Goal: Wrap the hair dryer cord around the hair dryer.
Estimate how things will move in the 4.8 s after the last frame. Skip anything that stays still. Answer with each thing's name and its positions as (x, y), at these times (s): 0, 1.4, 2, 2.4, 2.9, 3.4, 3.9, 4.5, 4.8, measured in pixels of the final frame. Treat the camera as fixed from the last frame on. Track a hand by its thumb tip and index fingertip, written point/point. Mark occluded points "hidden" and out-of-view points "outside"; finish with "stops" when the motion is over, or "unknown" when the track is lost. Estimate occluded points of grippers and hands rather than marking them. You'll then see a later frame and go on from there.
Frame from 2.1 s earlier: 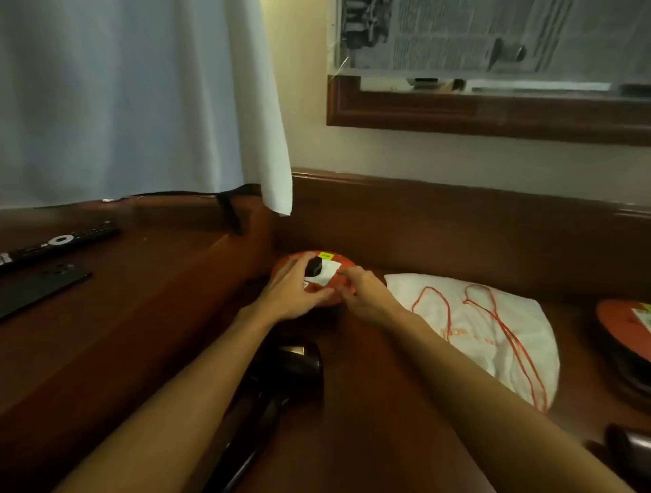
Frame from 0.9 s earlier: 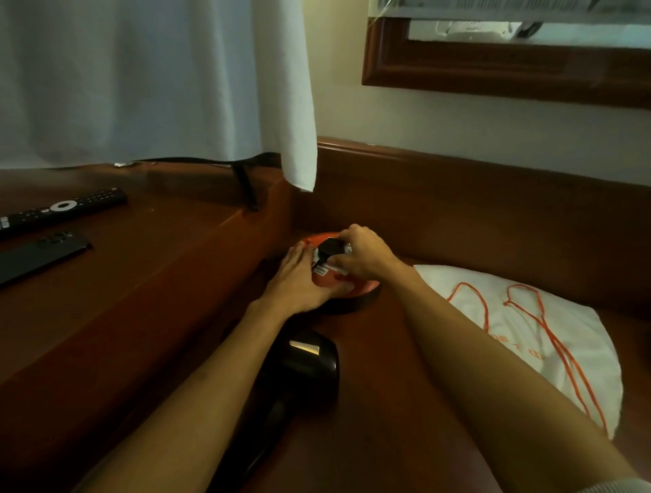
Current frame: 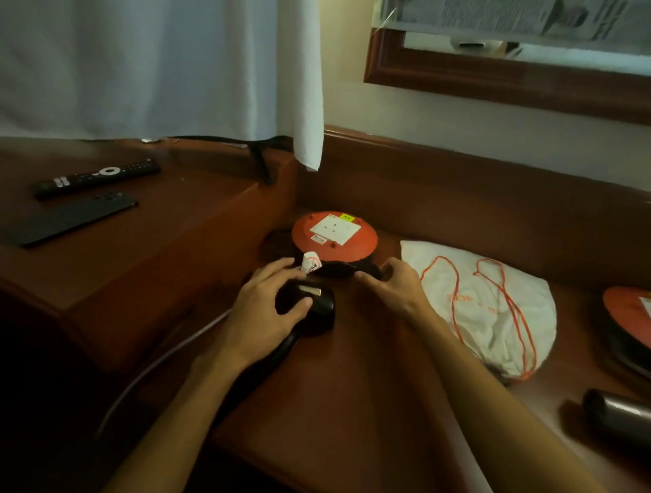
black hair dryer: (300, 308) (493, 271) (461, 252) (440, 248) (425, 272) (430, 284) (381, 344) (366, 395) (359, 384)
black hair dryer cord with plug: (351, 268) (272, 366) (272, 366) (514, 471) (450, 468) (459, 482) outside stops
left hand: (308, 299)/(305, 273) (464, 337)/(452, 312) (455, 320)/(469, 363) (479, 456)/(471, 465) (404, 435)/(407, 431) (398, 434)/(408, 429) (438, 373)/(457, 306) (439, 421)/(431, 407) (436, 408)/(425, 391)
right hand: (357, 273)/(377, 276) (489, 314)/(469, 323) (461, 294)/(472, 284) (460, 296)/(476, 279) (453, 320)/(465, 296) (465, 331)/(472, 301) (451, 399)/(447, 348) (452, 436)/(458, 381) (466, 425)/(462, 375)

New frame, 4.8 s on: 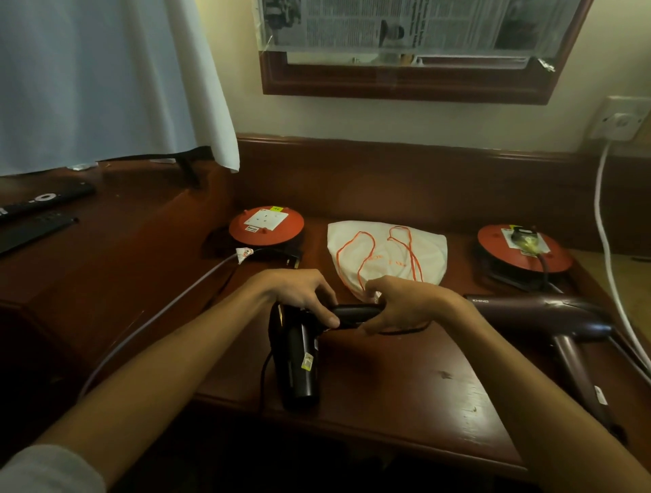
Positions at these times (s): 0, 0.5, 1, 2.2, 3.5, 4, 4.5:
black hair dryer: (298, 335) (304, 335) (308, 313) (295, 342) (296, 343) (299, 339) (312, 361)
black hair dryer cord with plug: (264, 371) (264, 371) (264, 371) (446, 335) (429, 330) (351, 340) (399, 345)
left hand: (340, 323)/(337, 318) (342, 326)/(342, 309) (333, 289)/(333, 282) (339, 324)/(335, 321) (336, 326)/(326, 304) (326, 323)/(325, 299) (350, 342)/(348, 318)
right hand: (362, 330)/(362, 301) (358, 327)/(363, 302) (373, 309)/(369, 315) (389, 292)/(387, 301) (389, 300)/(361, 301) (364, 350)/(356, 356) (356, 323)/(365, 320)

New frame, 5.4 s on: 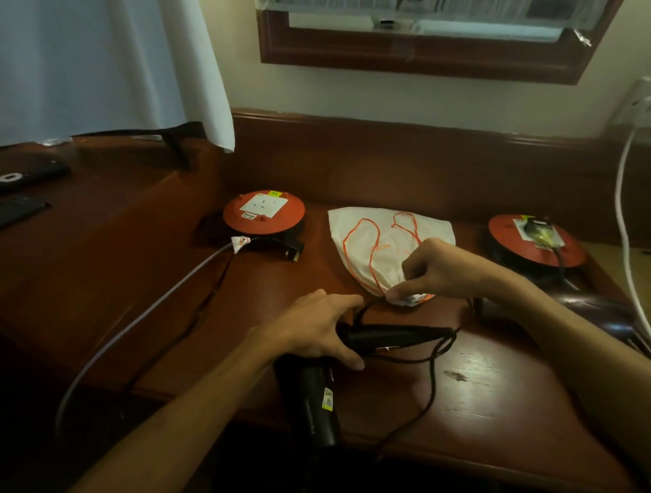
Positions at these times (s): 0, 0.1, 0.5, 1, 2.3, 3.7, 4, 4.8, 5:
black hair dryer: (313, 366) (315, 366) (307, 360) (303, 363) (314, 377) (288, 375) (291, 371) (303, 371) (303, 366)
black hair dryer cord with plug: (432, 351) (434, 344) (372, 380) (395, 346) (373, 324) (356, 302) (341, 322) (347, 295) (364, 301)
left hand: (367, 364)/(362, 318) (369, 363)/(354, 322) (358, 363)/(348, 320) (365, 342)/(344, 319) (366, 372)/(350, 341) (338, 360)/(325, 333) (349, 360)/(334, 332) (360, 348)/(342, 336) (356, 341)/(343, 330)
right hand: (387, 294)/(413, 296) (399, 284)/(408, 297) (380, 390)/(380, 409) (369, 365)/(356, 356) (383, 320)/(386, 322) (375, 340)/(385, 344) (339, 318)/(358, 322) (352, 305)/(388, 298) (388, 288)/(420, 289)

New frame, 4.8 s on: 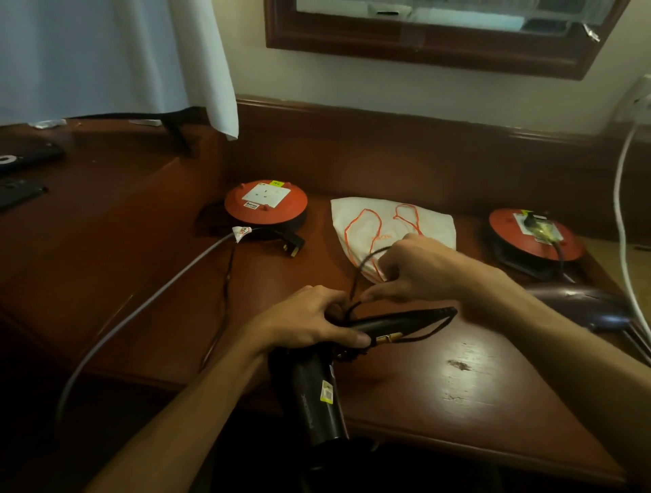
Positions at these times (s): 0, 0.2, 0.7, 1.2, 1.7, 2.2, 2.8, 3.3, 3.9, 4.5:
black hair dryer: (312, 359) (312, 354) (316, 347) (306, 352) (316, 369) (313, 355) (301, 356) (292, 352) (279, 349) (290, 359)
black hair dryer cord with plug: (356, 285) (374, 290) (380, 357) (367, 343) (374, 327) (383, 297) (373, 361) (344, 345) (336, 293) (338, 297)
left hand: (370, 337)/(351, 325) (366, 330)/(351, 319) (368, 305)/(354, 310) (352, 313)/(352, 312) (388, 369)/(368, 325) (377, 338)/(362, 322) (364, 347)/(357, 325) (350, 325)/(344, 315) (332, 333)/(331, 305) (357, 358)/(345, 341)
right hand: (362, 295)/(397, 288) (399, 278)/(429, 279) (405, 371)/(388, 364) (380, 346)/(379, 333) (382, 321)/(394, 322) (406, 294)/(425, 299) (384, 373)/(375, 383) (369, 349)/(357, 340) (355, 314)/(358, 311) (357, 315)/(362, 316)

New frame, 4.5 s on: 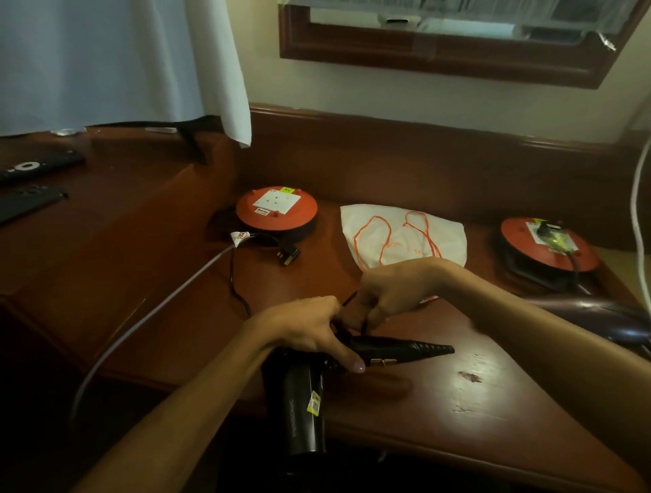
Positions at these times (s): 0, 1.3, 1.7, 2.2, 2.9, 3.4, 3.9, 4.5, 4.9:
black hair dryer: (300, 366) (313, 361) (304, 368) (303, 391) (313, 377) (317, 383) (308, 369) (300, 370) (315, 389)
black hair dryer cord with plug: (348, 305) (378, 343) (368, 362) (383, 285) (383, 251) (384, 241) (372, 367) (354, 360) (361, 349)
left hand: (368, 367)/(354, 349) (365, 341)/(360, 314) (368, 340)/(358, 331) (363, 362)/(351, 333) (374, 359)/(355, 305) (380, 355)/(360, 338) (365, 348)/(360, 331) (356, 344)/(354, 331) (383, 375)/(374, 348)
right hand: (367, 323)/(372, 324) (400, 359)/(372, 350) (392, 385)/(358, 355) (375, 364)/(388, 364) (358, 306)/(363, 320) (372, 308)/(389, 321) (390, 384)/(374, 375) (376, 361)/(367, 359) (397, 362)/(394, 371)

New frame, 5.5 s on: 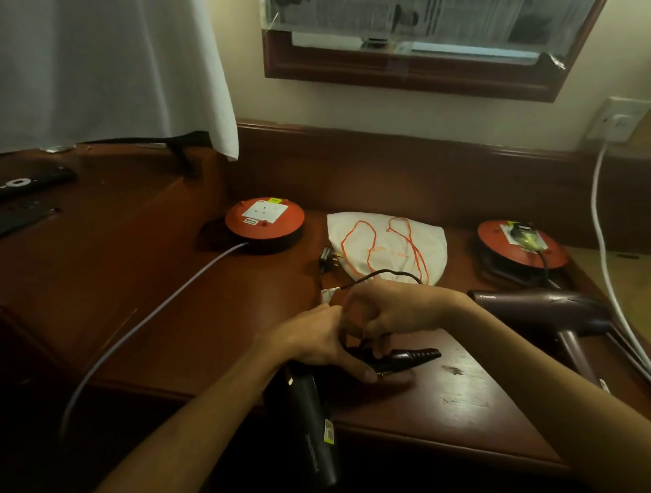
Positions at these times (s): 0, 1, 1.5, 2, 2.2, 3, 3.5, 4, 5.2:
black hair dryer: (305, 384) (277, 368) (268, 368) (265, 351) (259, 348) (252, 342) (257, 343) (260, 348) (262, 340)
black hair dryer cord with plug: (371, 276) (360, 321) (371, 326) (334, 337) (328, 333) (350, 293) (334, 277) (325, 302) (319, 319)
left hand: (376, 378)/(374, 358) (341, 346)/(333, 339) (344, 349)/(316, 338) (327, 300)/(318, 306) (329, 307)/(321, 308) (325, 315)/(310, 318) (333, 354)/(319, 324) (333, 331)/(327, 294) (319, 292)/(318, 288)
right hand: (366, 331)/(344, 310) (355, 382)/(331, 366) (352, 386)/(329, 362) (344, 350)/(325, 328) (341, 358)/(316, 339) (334, 340)/(338, 347) (324, 316)/(345, 307) (324, 292)/(320, 300) (336, 328)/(329, 326)

